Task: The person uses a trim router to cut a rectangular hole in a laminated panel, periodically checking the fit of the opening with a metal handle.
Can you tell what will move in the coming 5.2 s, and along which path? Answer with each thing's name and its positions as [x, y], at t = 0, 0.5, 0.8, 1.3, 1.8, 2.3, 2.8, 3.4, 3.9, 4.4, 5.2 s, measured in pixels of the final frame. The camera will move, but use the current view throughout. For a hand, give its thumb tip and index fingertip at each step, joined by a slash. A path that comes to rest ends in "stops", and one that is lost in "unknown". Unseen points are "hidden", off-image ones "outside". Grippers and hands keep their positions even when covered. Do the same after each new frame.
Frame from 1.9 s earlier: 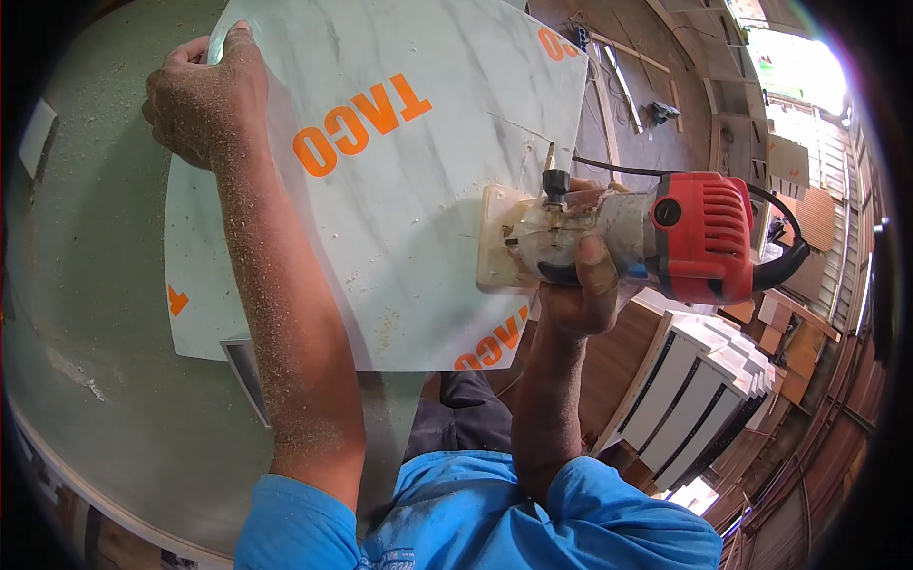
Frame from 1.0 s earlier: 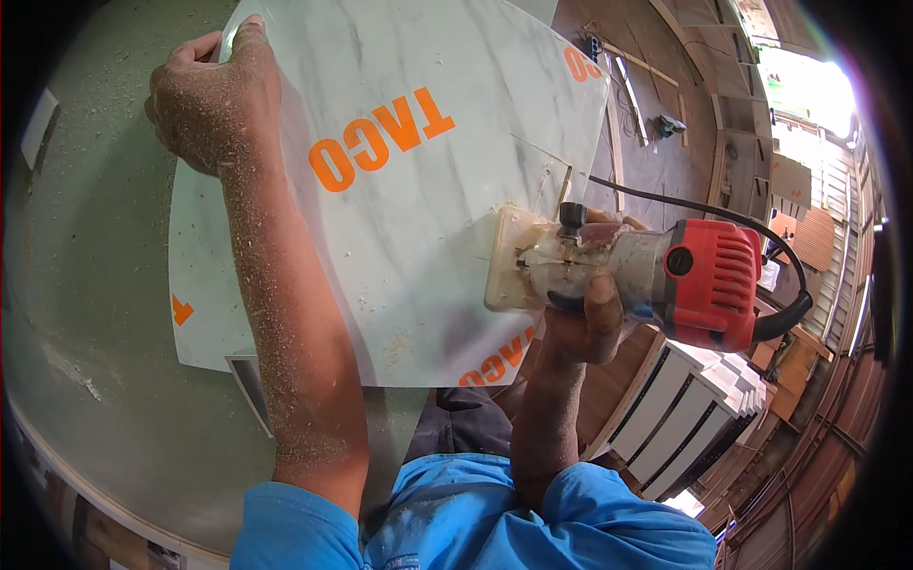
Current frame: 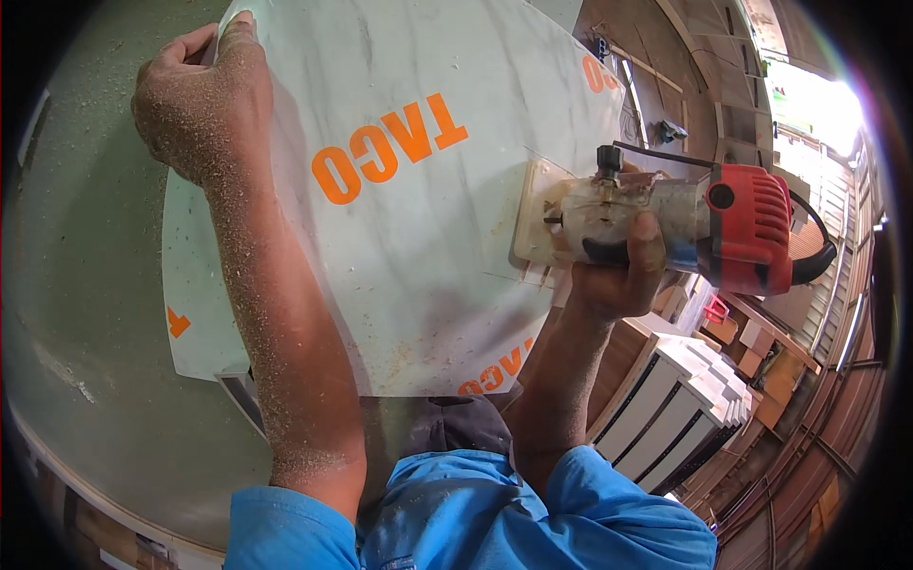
red and silver trim router: [676, 225] [684, 199] [685, 184] [688, 175] [687, 170] [684, 167] [686, 165] [670, 235] [653, 286] [651, 299] [669, 256]
left hand: [241, 26]/[215, 40] [237, 28]/[213, 38] [237, 28]/[210, 42] [237, 29]/[209, 42] [236, 31]/[206, 42] [237, 31]/[210, 41] [250, 21]/[217, 37] [247, 10]/[208, 33] [254, 7]/[221, 29] [252, 9]/[216, 33] [236, 19]/[214, 39]
right hand: [634, 217]/[668, 176] [644, 187]/[670, 155] [653, 170]/[678, 141] [656, 163]/[680, 139] [654, 154]/[679, 131] [653, 150]/[686, 128] [663, 143]/[670, 129] [637, 223]/[637, 192] [622, 278]/[625, 232] [607, 299]/[632, 245] [640, 253]/[649, 203]

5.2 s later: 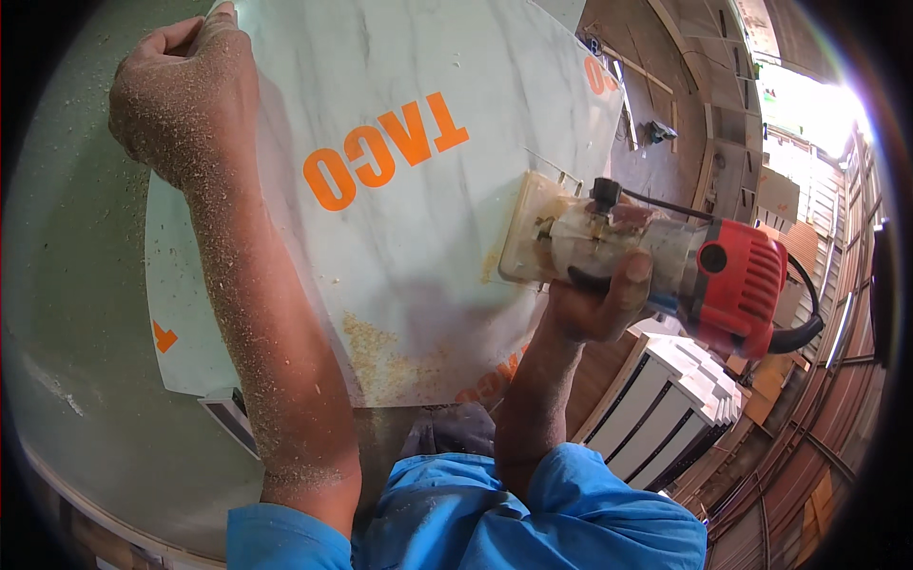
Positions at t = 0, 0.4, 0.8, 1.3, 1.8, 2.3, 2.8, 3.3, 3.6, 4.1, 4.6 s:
red and silver trim router: [668, 264] [683, 201] [689, 191] [661, 293] [647, 321] [630, 338] [633, 330] [673, 243] [684, 214] [685, 202] [686, 200]
left hand: [222, 12]/[198, 34] [216, 16]/[195, 34] [221, 13]/[199, 34] [226, 4]/[209, 27] [223, 4]/[208, 29] [232, 0]/[214, 22] [229, 5]/[195, 30] outside/[217, 16] [231, 2]/[215, 18] [221, 10]/[202, 24] [232, 2]/[210, 21]
right hand: [640, 262]/[647, 209] [656, 184]/[671, 156] [662, 170]/[678, 150] [634, 282]/[630, 228] [622, 323]/[622, 252] [597, 349]/[619, 265] [597, 334]/[610, 247] [644, 225]/[638, 180] [580, 187]/[658, 174] [668, 185]/[678, 158] [673, 184]/[670, 155]

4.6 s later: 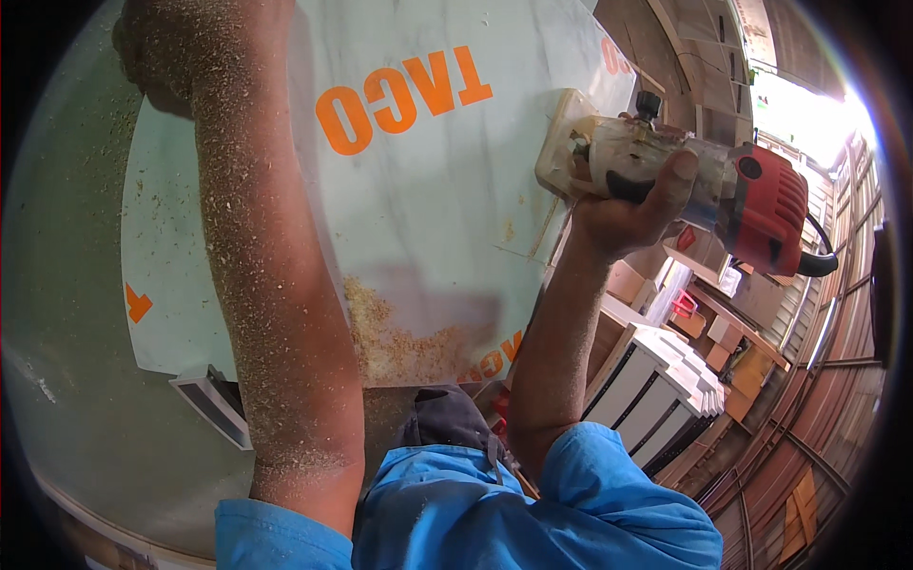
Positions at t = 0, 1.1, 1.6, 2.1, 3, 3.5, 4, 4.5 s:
red and silver trim router: [699, 182] [665, 304] [660, 311] [646, 321] [691, 182] [757, 203] [668, 269] [642, 218]
rectangular metal recessed handle: [214, 409] [214, 409] [214, 409] [214, 409] [214, 409] [214, 409] [221, 396] [378, 324]
right hand: [692, 164]/[683, 140] [659, 311]/[638, 232] [648, 317]/[631, 246] [637, 344]/[619, 238] [671, 161]/[667, 136] [761, 190]/[746, 162] [680, 260]/[664, 253] [651, 204]/[636, 204]

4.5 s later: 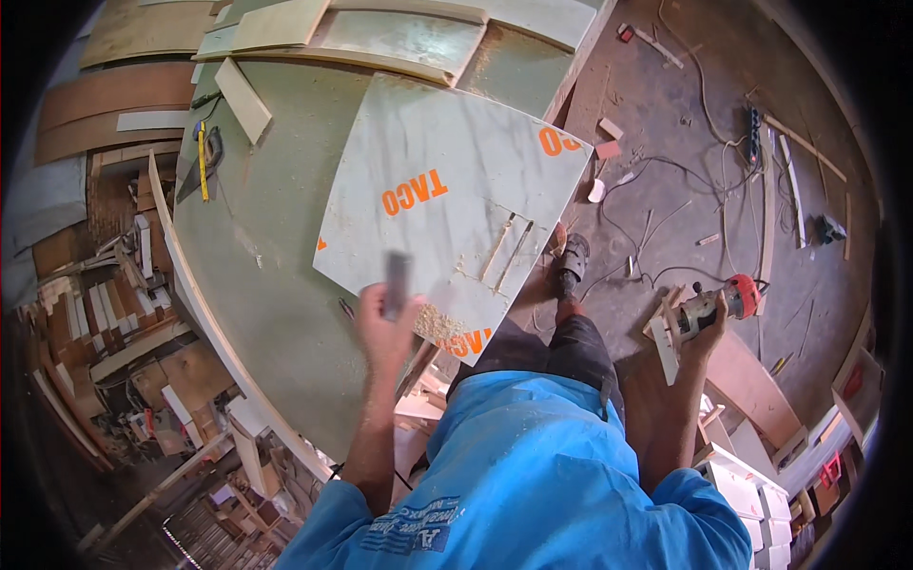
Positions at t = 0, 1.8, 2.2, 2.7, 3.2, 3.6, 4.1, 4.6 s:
red and silver trim router: [712, 309] [678, 266] [681, 251] [683, 248] [685, 245] [686, 242] [738, 273] [585, 222]
rectangular metal recessed handle: [397, 285] [496, 295] [505, 295] [513, 296] [517, 287] [431, 269] [323, 237] [324, 249]
left hand: [416, 300]/[391, 290] [507, 297]/[484, 262] [511, 298]/[489, 259] [514, 299]/[488, 262] [524, 289]/[491, 256] [442, 268]/[414, 257] [341, 227]/[314, 216] [487, 249]/[505, 167]
right hand: [723, 294]/[709, 292] [678, 267]/[667, 269] [677, 255]/[666, 261] [676, 249]/[667, 257] [668, 237]/[659, 245] [692, 233]/[678, 235] [732, 276]/[721, 237] [559, 211]/[582, 195]

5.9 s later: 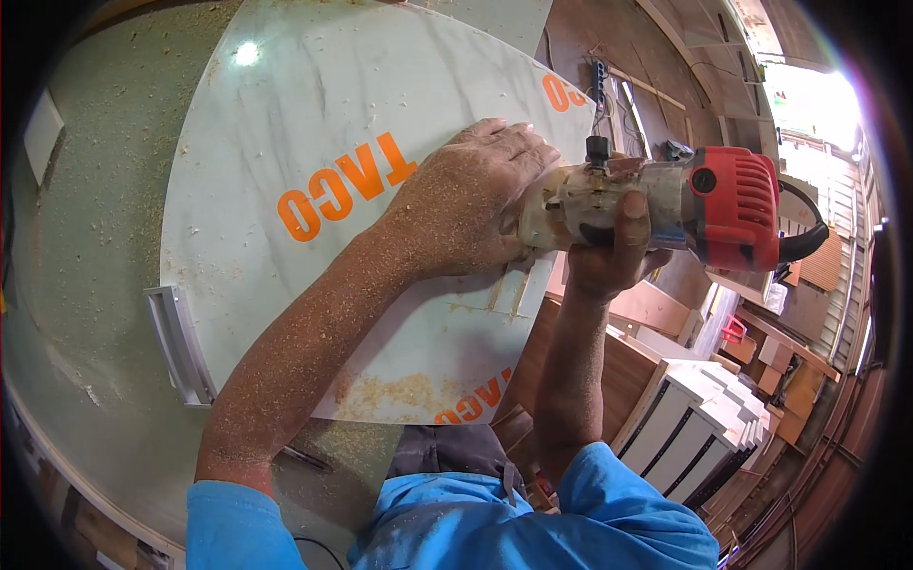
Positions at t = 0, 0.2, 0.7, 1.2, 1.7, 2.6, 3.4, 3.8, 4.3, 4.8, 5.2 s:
red and silver trim router: [663, 205] [660, 204] [661, 199] [663, 195] [663, 194] [664, 191] [661, 187] [662, 185] [659, 184] [654, 183] [647, 185]
left hand: [520, 234]/[552, 153] [521, 234]/[551, 156] [523, 231]/[549, 154] [532, 236]/[548, 160] [527, 231]/[547, 159] [518, 226]/[546, 156] [514, 220]/[538, 153] [514, 221]/[540, 153] [506, 219]/[538, 153] [500, 218]/[532, 152] [503, 218]/[531, 156]
right hand: [622, 192]/[647, 164] [617, 192]/[648, 167] [615, 184]/[647, 158] [617, 181]/[647, 156] [626, 180]/[632, 156] [620, 177]/[632, 152] [615, 170]/[623, 148] [612, 171]/[627, 148] [612, 166]/[628, 144] [609, 161]/[624, 143] [594, 160]/[627, 139]

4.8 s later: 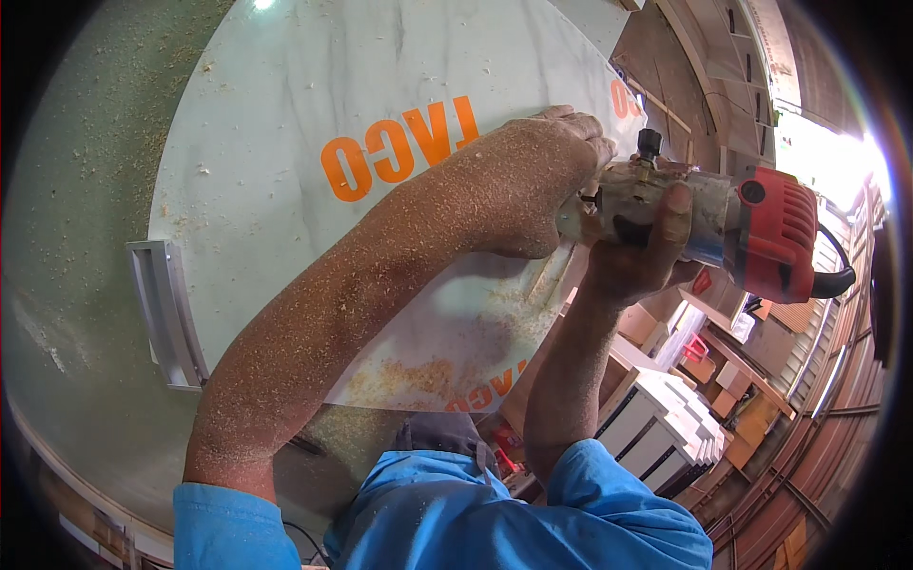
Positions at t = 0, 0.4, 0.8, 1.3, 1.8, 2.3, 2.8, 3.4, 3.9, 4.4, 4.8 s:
red and silver trim router: [710, 219] [709, 221] [710, 226] [711, 233] [708, 235] [712, 233] [707, 232] [708, 231] [712, 238] [716, 243] [717, 246]
left hand: [552, 212]/[596, 155] [556, 213]/[597, 159] [563, 213]/[600, 159] [570, 220]/[604, 161] [559, 212]/[605, 157] [547, 204]/[601, 150] [540, 200]/[597, 151] [551, 184]/[595, 152] [544, 199]/[593, 164] [561, 207]/[593, 163] [573, 213]/[596, 170]
right hand: [684, 190]/[686, 172] [674, 187]/[694, 172] [679, 198]/[690, 179] [678, 206]/[698, 190] [677, 216]/[702, 195] [682, 210]/[699, 185] [673, 211]/[688, 182] [679, 213]/[701, 188] [686, 216]/[683, 184] [688, 220]/[685, 188] [693, 226]/[690, 192]

